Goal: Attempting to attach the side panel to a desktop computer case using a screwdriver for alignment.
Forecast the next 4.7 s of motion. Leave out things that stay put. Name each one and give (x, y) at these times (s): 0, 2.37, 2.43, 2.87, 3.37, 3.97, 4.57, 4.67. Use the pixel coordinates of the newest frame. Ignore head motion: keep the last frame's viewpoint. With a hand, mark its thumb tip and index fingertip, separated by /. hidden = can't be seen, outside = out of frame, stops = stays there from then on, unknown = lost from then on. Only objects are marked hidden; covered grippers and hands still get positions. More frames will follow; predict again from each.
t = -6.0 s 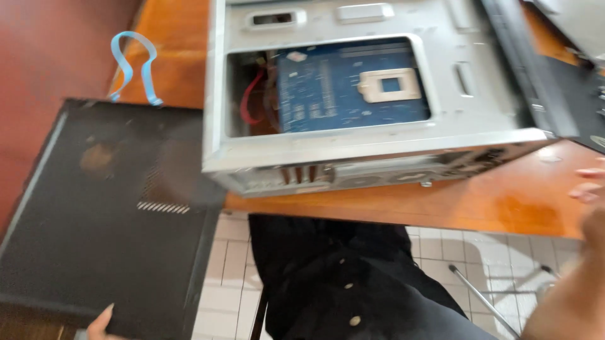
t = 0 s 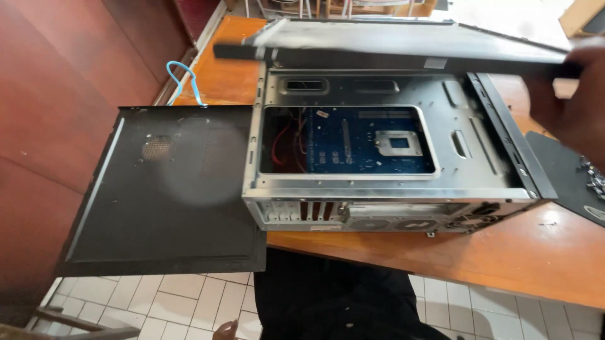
black side panel with recessed handle: (402, 47) hidden hidden hidden (457, 79) (454, 74) (455, 77) (456, 82)
left hand: (234, 314)/(230, 319) (240, 322)/(237, 328) (240, 322)/(238, 327) (240, 318)/(239, 324) (251, 306)/(251, 306) (292, 306)/(302, 288) (330, 272)/(337, 254) (327, 273)/(334, 256)

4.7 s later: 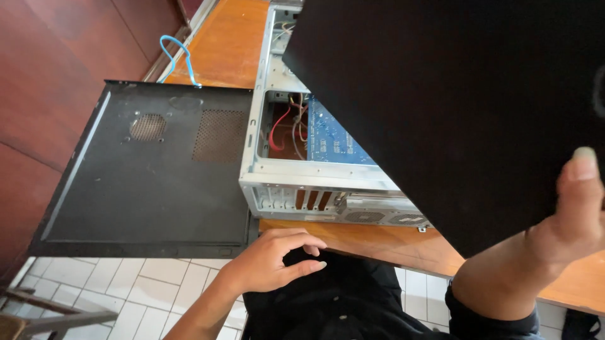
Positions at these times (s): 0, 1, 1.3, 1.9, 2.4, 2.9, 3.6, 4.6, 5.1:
black side panel with recessed handle: (463, 80) (485, 88) (503, 90) (457, 87) (405, 99) (397, 106) (390, 104) stops
left hand: (320, 264)/(327, 248) (406, 264)/(386, 244) (530, 238)/(518, 207) (354, 189)/(342, 156) (292, 207)/(281, 190) (258, 215)/(237, 192) (256, 224)/(239, 207) (265, 215)/(254, 192) (261, 203)/(247, 183)
right hand: (582, 154)/(580, 177) (568, 146)/(547, 138) (591, 153)/(548, 132) (567, 231)/(530, 224) (558, 207)/(535, 227) (582, 224)/(594, 199) outside/(577, 213) (601, 250)/(571, 219) (591, 254)/(566, 231)

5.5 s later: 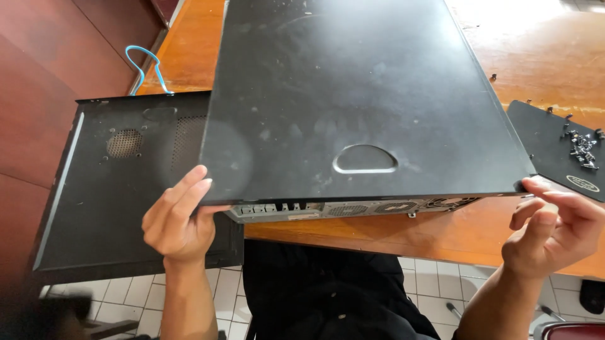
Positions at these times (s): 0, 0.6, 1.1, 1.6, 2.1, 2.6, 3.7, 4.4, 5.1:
black side panel with recessed handle: (348, 87) (336, 96) (337, 93) (332, 97) (326, 101) (336, 104) (343, 97) (344, 93) (349, 91)
left hand: (226, 203)/(206, 184) (218, 207)/(196, 197) (219, 203)/(194, 198) (218, 208)/(191, 207) (218, 216)/(190, 217) (212, 211)/(190, 215) (228, 206)/(206, 203) (232, 210)/(209, 200) (228, 213)/(196, 174)
right hand: (553, 207)/(552, 200) (542, 206)/(533, 197) (501, 200)/(519, 182) (478, 192)/(505, 183) (481, 182)/(504, 174) (497, 202)/(517, 182) (504, 196)/(528, 183) (496, 185)/(521, 171) (503, 194)/(527, 164)

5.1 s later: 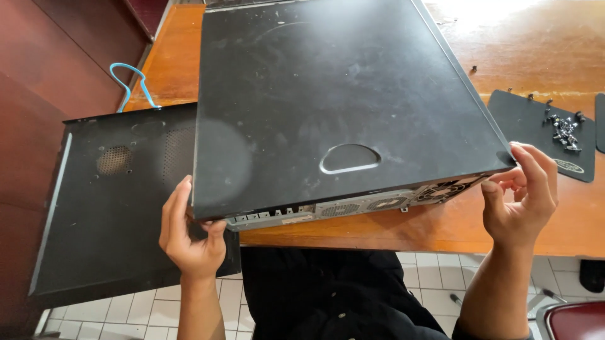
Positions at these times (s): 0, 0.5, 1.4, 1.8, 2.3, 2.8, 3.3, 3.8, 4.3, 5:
black side panel with recessed handle: (331, 93) (328, 91) (332, 87) (335, 90) (332, 92) (329, 86) (328, 91) (336, 106) (328, 94) (325, 89)
left hand: (220, 222)/(186, 185) (219, 218)/(200, 187) (223, 209)/(201, 180) (220, 216)/(202, 186) (217, 219)/(202, 188) (217, 210)/(202, 183) (215, 224)/(200, 191) (213, 250)/(195, 212) (214, 226)/(199, 193) (216, 212)/(201, 188)
right hand: (489, 182)/(510, 151) (501, 174)/(505, 152) (474, 173)/(501, 141) (476, 180)/(505, 150) (481, 173)/(505, 150) (473, 171)/(500, 142) (481, 181)/(505, 152) (506, 198)/(527, 165) (483, 170)/(503, 145) (478, 172)/(499, 142)

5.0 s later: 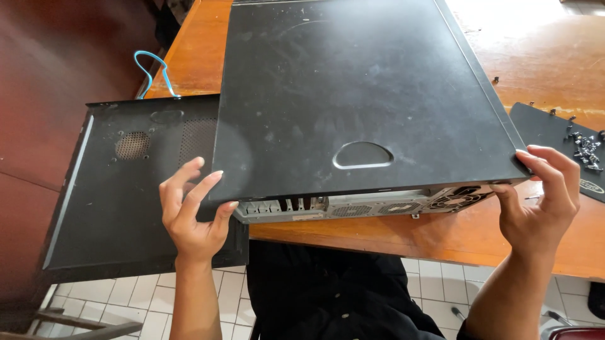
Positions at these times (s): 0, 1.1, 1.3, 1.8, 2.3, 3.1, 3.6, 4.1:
left hand: (233, 201)/(219, 177) (246, 206)/(218, 171) (225, 209)/(201, 150) (240, 208)/(207, 162) (246, 205)/(223, 179) (230, 204)/(216, 171) (228, 212)/(201, 156) (226, 204)/(210, 165)
right hand: (497, 183)/(522, 154) (499, 184)/(523, 155) (512, 188)/(534, 146) (490, 191)/(515, 154) (503, 185)/(507, 162) (512, 185)/(520, 154) (510, 188)/(531, 141) (511, 188)/(525, 149)

